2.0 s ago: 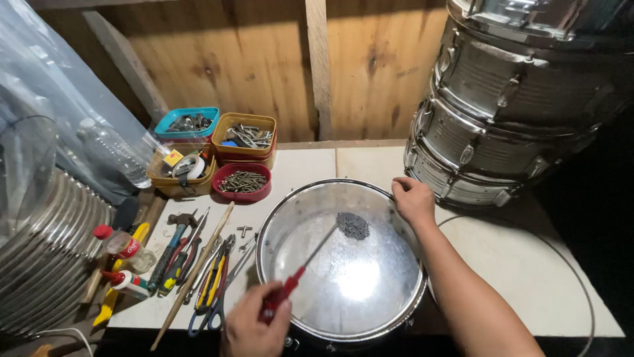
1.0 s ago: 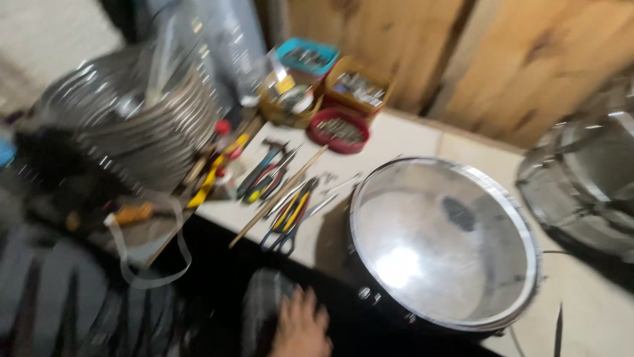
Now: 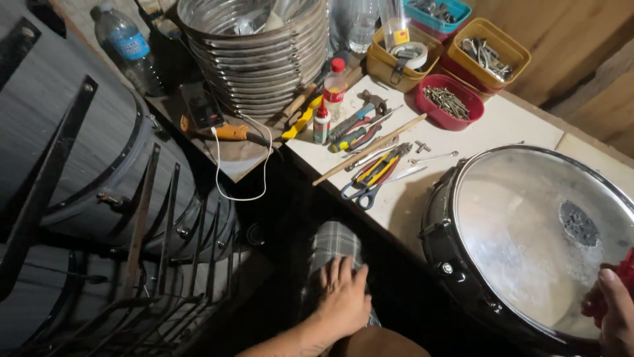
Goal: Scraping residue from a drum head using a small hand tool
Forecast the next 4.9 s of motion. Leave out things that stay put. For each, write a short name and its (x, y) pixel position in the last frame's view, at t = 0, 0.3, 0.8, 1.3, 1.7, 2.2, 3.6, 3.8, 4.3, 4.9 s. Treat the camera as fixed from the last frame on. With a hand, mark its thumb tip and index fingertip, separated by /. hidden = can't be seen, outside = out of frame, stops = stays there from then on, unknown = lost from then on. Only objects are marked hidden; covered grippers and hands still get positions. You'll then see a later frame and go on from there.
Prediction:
red-handled screwdriver: (624, 273) (631, 258) (632, 258) (631, 255) (622, 256) stops
left hand: (370, 300)/(367, 266) (451, 271)/(445, 228) (468, 270)/(463, 233) (469, 272)/(465, 234) stops
right hand: (606, 274)/(592, 303) (604, 277)/(601, 274) stops

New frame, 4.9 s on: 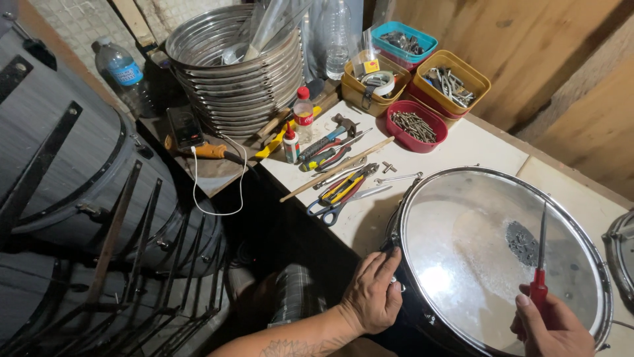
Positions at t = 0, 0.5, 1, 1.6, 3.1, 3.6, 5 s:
red-handled screwdriver: (540, 270) (540, 269) (540, 269) (539, 269) (540, 268) (540, 272) (471, 256)
snare drum with clear head and gray residue: (502, 265) (502, 265) (502, 265) (502, 265) (502, 265) (502, 265) (491, 257)
left hand: (398, 287)/(399, 251) (399, 286)/(398, 249) (399, 287)/(399, 250) (398, 286)/(399, 250) (399, 286)/(399, 249) (398, 284)/(399, 250) (440, 265)/(454, 247)
right hand: (521, 293)/(521, 288) (520, 292)/(521, 286) (521, 291)/(521, 287) (520, 292)/(522, 286) (521, 291)/(524, 286) (527, 292)/(524, 287) (499, 354)/outside

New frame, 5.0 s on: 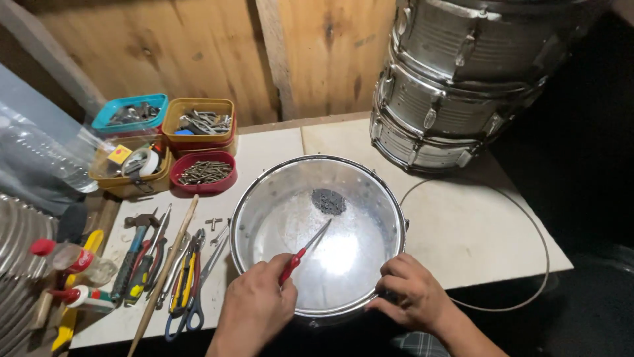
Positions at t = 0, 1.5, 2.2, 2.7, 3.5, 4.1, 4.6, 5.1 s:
red-handled screwdriver: (301, 253) (307, 246) (311, 247) (312, 249) (310, 241) (314, 248) (314, 248) (319, 254)
left hand: (287, 283)/(288, 257) (295, 269)/(291, 265) (305, 273)/(305, 256) (304, 277)/(306, 257) (305, 271)/(305, 249) (307, 275)/(309, 256) (306, 273)/(305, 256) (311, 280)/(311, 266)
right hand: (364, 307)/(382, 292) (366, 186)/(363, 174) (361, 187)/(362, 178) stops

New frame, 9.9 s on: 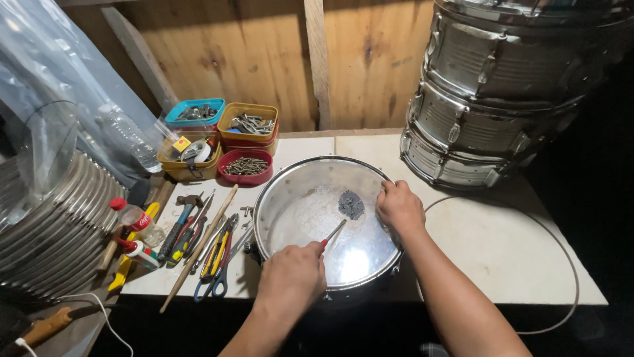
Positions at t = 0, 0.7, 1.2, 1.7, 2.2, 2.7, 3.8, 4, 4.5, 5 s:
red-handled screwdriver: (326, 241) (322, 239) (326, 237) (323, 236) (328, 233) (316, 249) (325, 224) (331, 217) (320, 213) (326, 239)
snare drum with clear head and gray residue: (329, 223) (329, 225) (335, 228) (345, 224) (347, 222) (331, 234) (337, 219) stops
left hand: (319, 260)/(315, 256) (314, 256)/(314, 253) (320, 268)/(327, 262) (320, 266)/(331, 262) (329, 260)/(338, 259) (306, 272)/(309, 258) (312, 248)/(318, 227) (317, 240)/(323, 223) (309, 233)/(309, 219) (315, 256)/(311, 256)
right hand: (383, 190)/(381, 184) (383, 194)/(384, 190) (383, 195)/(384, 185) (390, 190)/(390, 182) (393, 196)/(393, 184) (411, 209)/(403, 196) (377, 211)/(360, 200) (369, 214)/(355, 202) (371, 204)/(360, 199) (385, 192)/(388, 189)

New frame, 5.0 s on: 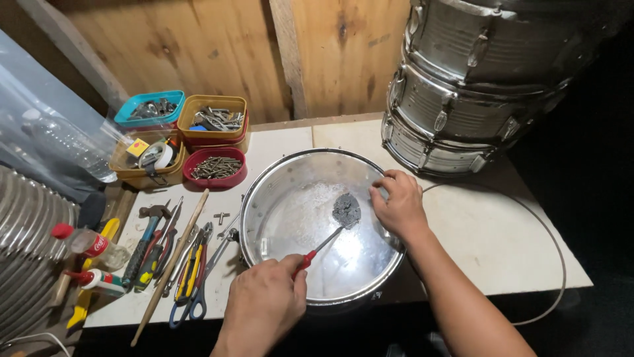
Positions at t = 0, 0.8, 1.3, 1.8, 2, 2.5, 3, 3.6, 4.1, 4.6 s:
left hand: (303, 274)/(298, 272) (313, 274)/(307, 268) (319, 272)/(315, 266) (313, 269)/(309, 259) (313, 274)/(308, 267) (312, 271)/(311, 261) (310, 275)/(303, 271) (316, 273)/(310, 267) (314, 278)/(308, 271) (319, 271)/(316, 267)

